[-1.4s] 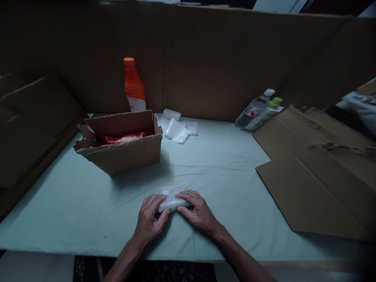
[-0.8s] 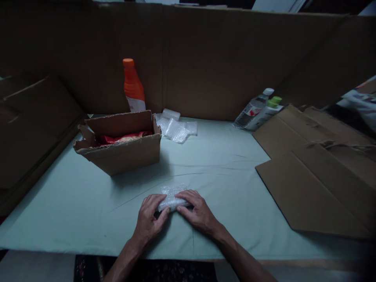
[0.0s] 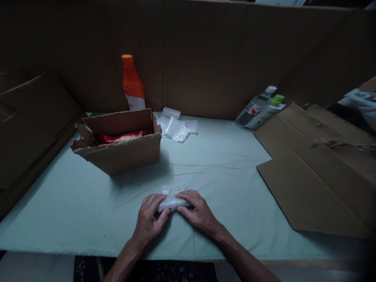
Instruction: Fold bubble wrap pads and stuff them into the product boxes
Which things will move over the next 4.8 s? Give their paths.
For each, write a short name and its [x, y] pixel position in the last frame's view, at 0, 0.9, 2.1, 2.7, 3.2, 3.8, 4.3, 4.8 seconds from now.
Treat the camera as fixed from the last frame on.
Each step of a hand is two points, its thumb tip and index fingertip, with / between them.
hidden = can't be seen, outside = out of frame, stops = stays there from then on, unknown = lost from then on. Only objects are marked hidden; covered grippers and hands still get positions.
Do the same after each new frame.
bubble wrap sheet rolled into a pad: [174, 201] [173, 202] [161, 204] [161, 210] [158, 202] [150, 192] [156, 198] [158, 199]
left hand: [167, 207]/[168, 198] [163, 206]/[164, 197] [153, 206]/[155, 205] [155, 209]/[158, 206] [147, 201]/[149, 200] [138, 193]/[139, 192] [150, 200]/[152, 198] [152, 202]/[154, 201]
right hand: [178, 206]/[174, 198] [181, 204]/[176, 195] [168, 202]/[167, 198] [165, 211]/[160, 203] [171, 196]/[167, 186] [170, 196]/[168, 190] [161, 208]/[162, 203] [163, 202]/[165, 200]

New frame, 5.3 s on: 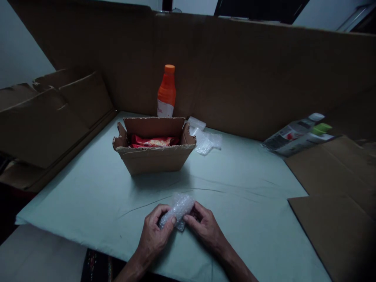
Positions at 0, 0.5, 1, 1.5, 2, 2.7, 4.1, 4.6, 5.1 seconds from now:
bubble wrap sheet rolled into a pad: [178, 211] [180, 212] [177, 215] [176, 231] [167, 227] [189, 130] hidden hidden [177, 143]
left hand: [174, 217]/[174, 215] [173, 219]/[174, 216] [170, 222]/[170, 217] [169, 233]/[173, 231] [159, 226]/[163, 222] [123, 168]/[130, 164] [122, 173]/[129, 165] [123, 173]/[130, 165] [130, 165]/[123, 151]
right hand: [183, 215]/[184, 214] [186, 221]/[180, 216] [190, 227]/[184, 202] [180, 228]/[176, 219] [172, 225]/[168, 217] [191, 129]/[193, 122] unknown

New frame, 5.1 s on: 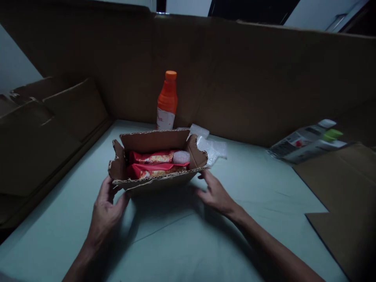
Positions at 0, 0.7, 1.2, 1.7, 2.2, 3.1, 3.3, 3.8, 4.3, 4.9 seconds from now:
bubble wrap sheet rolled into a pad: [182, 158] [184, 166] [178, 173] [153, 159] [124, 118] [112, 104] [112, 104] hidden hidden hidden
cardboard box with red snack packets: [157, 166] [155, 186] [151, 192] [126, 177] [109, 135] [104, 122] stops
cardboard box with white carton: [350, 245] [350, 245] [350, 245] [350, 245] [350, 245] [350, 245] [350, 245] [350, 245] [350, 245] outside
left hand: [128, 190]/[119, 172] [124, 226]/[115, 213] [122, 232]/[113, 217] [105, 213]/[97, 201] [108, 166]/[90, 151] [116, 158]/[109, 146] [114, 157]/[109, 147] [143, 204]/[148, 191] [176, 236]/[187, 222] [177, 235]/[183, 224]
right hand: [193, 184]/[189, 168] [194, 196]/[193, 189] [188, 201]/[186, 193] [165, 185]/[162, 167] [133, 145]/[139, 128] [121, 144]/[123, 136] [119, 152]/[123, 146] [143, 230]/[147, 210] [287, 245]/[282, 227] outside

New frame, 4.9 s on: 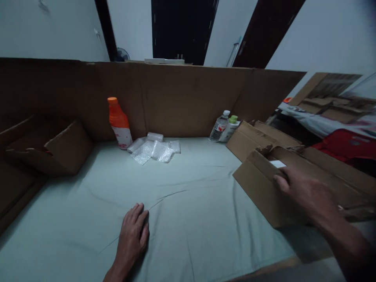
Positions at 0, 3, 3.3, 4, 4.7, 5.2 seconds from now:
cardboard box with white carton: [285, 190] hidden [143, 187] [140, 187] [136, 189] [136, 189]
square bubble wrap sheet: [162, 152] [164, 148] [163, 148] [180, 156] [190, 212] [193, 212]
right hand: [273, 176]/[274, 176] [152, 156]/[150, 153] [151, 157]/[150, 155] [181, 168]/[186, 172] [174, 252]/[172, 241] [198, 239]/[190, 229]

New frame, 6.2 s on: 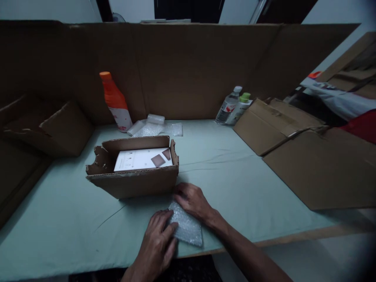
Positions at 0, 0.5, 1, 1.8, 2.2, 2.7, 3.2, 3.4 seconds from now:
square bubble wrap sheet: [186, 222] [188, 218] [189, 216] [189, 214] stops
left hand: [169, 236]/[178, 226] [174, 238]/[183, 231] [173, 241]/[182, 235] [172, 232]/[183, 228] [171, 225]/[181, 221] [171, 219]/[179, 217] stops
right hand: [174, 195]/[173, 195] [194, 202]/[190, 198] [186, 197]/[183, 190] [193, 200]/[190, 196] [201, 215]/[197, 215] [193, 234]/[187, 230] [194, 241]/[183, 230] [186, 251]/[174, 236]

